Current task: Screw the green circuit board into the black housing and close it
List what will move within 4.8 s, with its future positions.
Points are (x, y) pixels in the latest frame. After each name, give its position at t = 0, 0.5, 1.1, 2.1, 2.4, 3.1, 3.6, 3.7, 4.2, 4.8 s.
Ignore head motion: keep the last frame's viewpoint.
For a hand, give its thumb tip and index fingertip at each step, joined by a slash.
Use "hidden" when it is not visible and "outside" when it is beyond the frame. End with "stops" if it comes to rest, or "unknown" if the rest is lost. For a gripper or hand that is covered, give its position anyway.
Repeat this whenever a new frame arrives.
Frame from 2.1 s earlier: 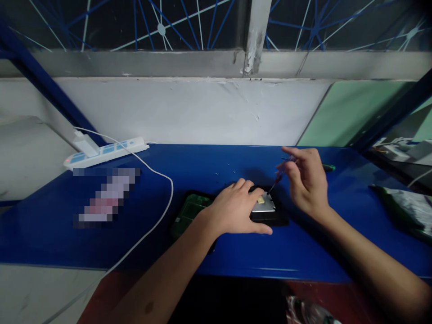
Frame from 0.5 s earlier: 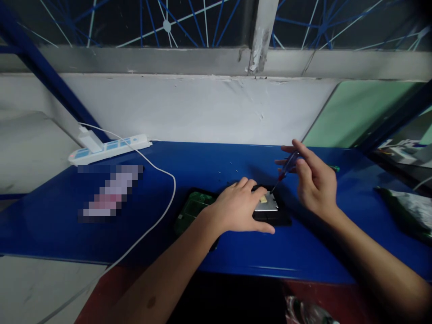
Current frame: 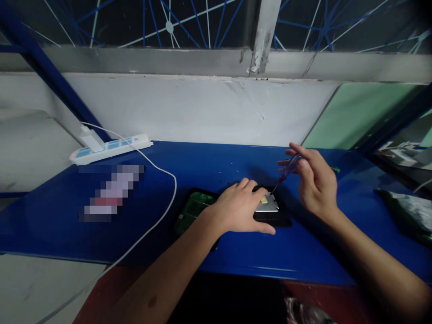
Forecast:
small screwdriver with clear purple and red handle: (283, 175) (285, 177) (283, 175) (282, 170) (244, 165) (238, 167) (295, 170) (296, 175) (291, 180) (288, 182)
left hand: (278, 235)/(268, 194) (278, 235)/(268, 195) (278, 235)/(268, 195) (277, 233)/(265, 198) (280, 234)/(262, 198) (279, 234)/(263, 197) (278, 231)/(266, 194) (276, 230)/(266, 192) (280, 231)/(274, 201) (277, 227)/(272, 202)
right hand: (299, 163)/(291, 146) (282, 169)/(289, 155) (290, 165)/(294, 145) (284, 160)/(292, 142) (247, 156)/(252, 144) (242, 159)/(246, 146) (303, 152)/(311, 138) (303, 157)/(308, 145) (296, 162)/(297, 152) (293, 164)/(292, 155)

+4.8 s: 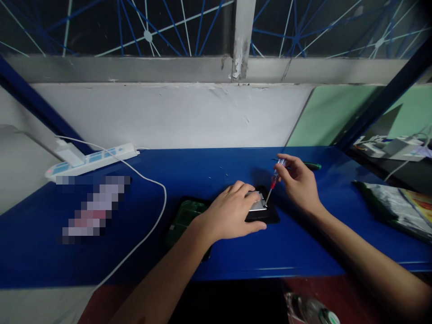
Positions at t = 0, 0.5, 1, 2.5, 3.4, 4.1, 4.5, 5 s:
left hand: (266, 228)/(260, 204) (266, 227)/(261, 205) (267, 228)/(265, 211) (268, 230)/(261, 202) (266, 230)/(253, 192) stops
right hand: (277, 165)/(276, 157) (280, 164)/(280, 156) (280, 165)/(280, 156) (287, 177)/(284, 158) stops

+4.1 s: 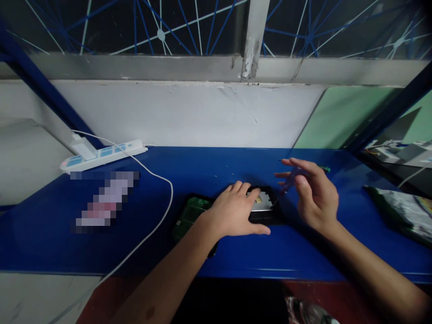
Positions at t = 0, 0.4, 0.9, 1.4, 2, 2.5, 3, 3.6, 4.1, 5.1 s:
right hand: (297, 178)/(291, 161) (293, 178)/(293, 159) (296, 178)/(295, 156) (299, 179)/(292, 161) (285, 181)/(290, 162) (290, 180)/(292, 161) (300, 178)/(292, 158) (291, 181)/(291, 164) (284, 183)/(292, 168) (290, 180)/(291, 168)

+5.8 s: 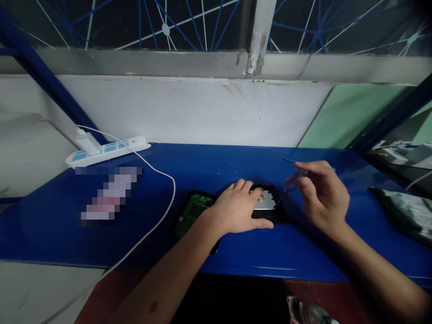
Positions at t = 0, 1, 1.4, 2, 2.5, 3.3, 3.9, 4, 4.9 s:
small screwdriver with clear purple and red handle: (290, 189) (291, 190) (289, 190) (288, 190) (228, 161) (238, 162) (273, 178) (270, 181) (268, 182)
left hand: (276, 226)/(263, 191) (275, 225)/(263, 191) (277, 226)/(264, 191) (277, 227)/(263, 192) (276, 228)/(262, 191) (276, 227)/(259, 195) (252, 232)/(245, 188) (254, 232)/(247, 193) (255, 227)/(247, 197)
right hand: (297, 179)/(296, 166) (297, 179)/(297, 169) (300, 177)/(300, 164) (292, 180)/(294, 165) (233, 152)/(234, 141) (252, 151)/(258, 138) (289, 161)/(291, 155) (285, 163)/(287, 157) (284, 165)/(286, 161)

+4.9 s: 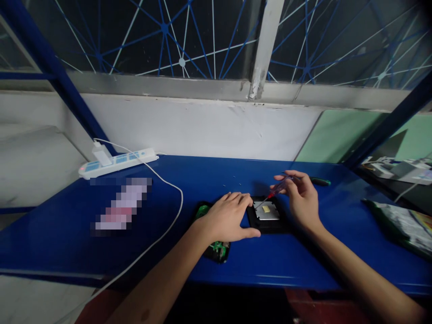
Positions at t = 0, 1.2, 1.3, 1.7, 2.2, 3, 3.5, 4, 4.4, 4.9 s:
right hand: (286, 178)/(287, 174) (288, 179)/(288, 174) (288, 180)/(288, 174) (286, 185)/(287, 176) (265, 184)/(264, 171) (268, 189)/(268, 169) (271, 185)/(269, 167) (270, 187)/(268, 170) (276, 184)/(272, 165) (275, 185)/(268, 169)

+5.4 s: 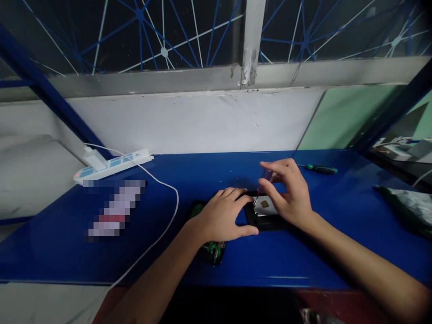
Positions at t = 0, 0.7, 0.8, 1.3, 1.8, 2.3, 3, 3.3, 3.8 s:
right hand: (262, 182)/(260, 164) (262, 181)/(261, 162) (263, 182)/(261, 164) (261, 182)/(261, 163) (273, 180)/(264, 156) (264, 181)/(260, 163) (261, 184)/(257, 164) (271, 180)/(261, 157) (265, 180)/(262, 167)

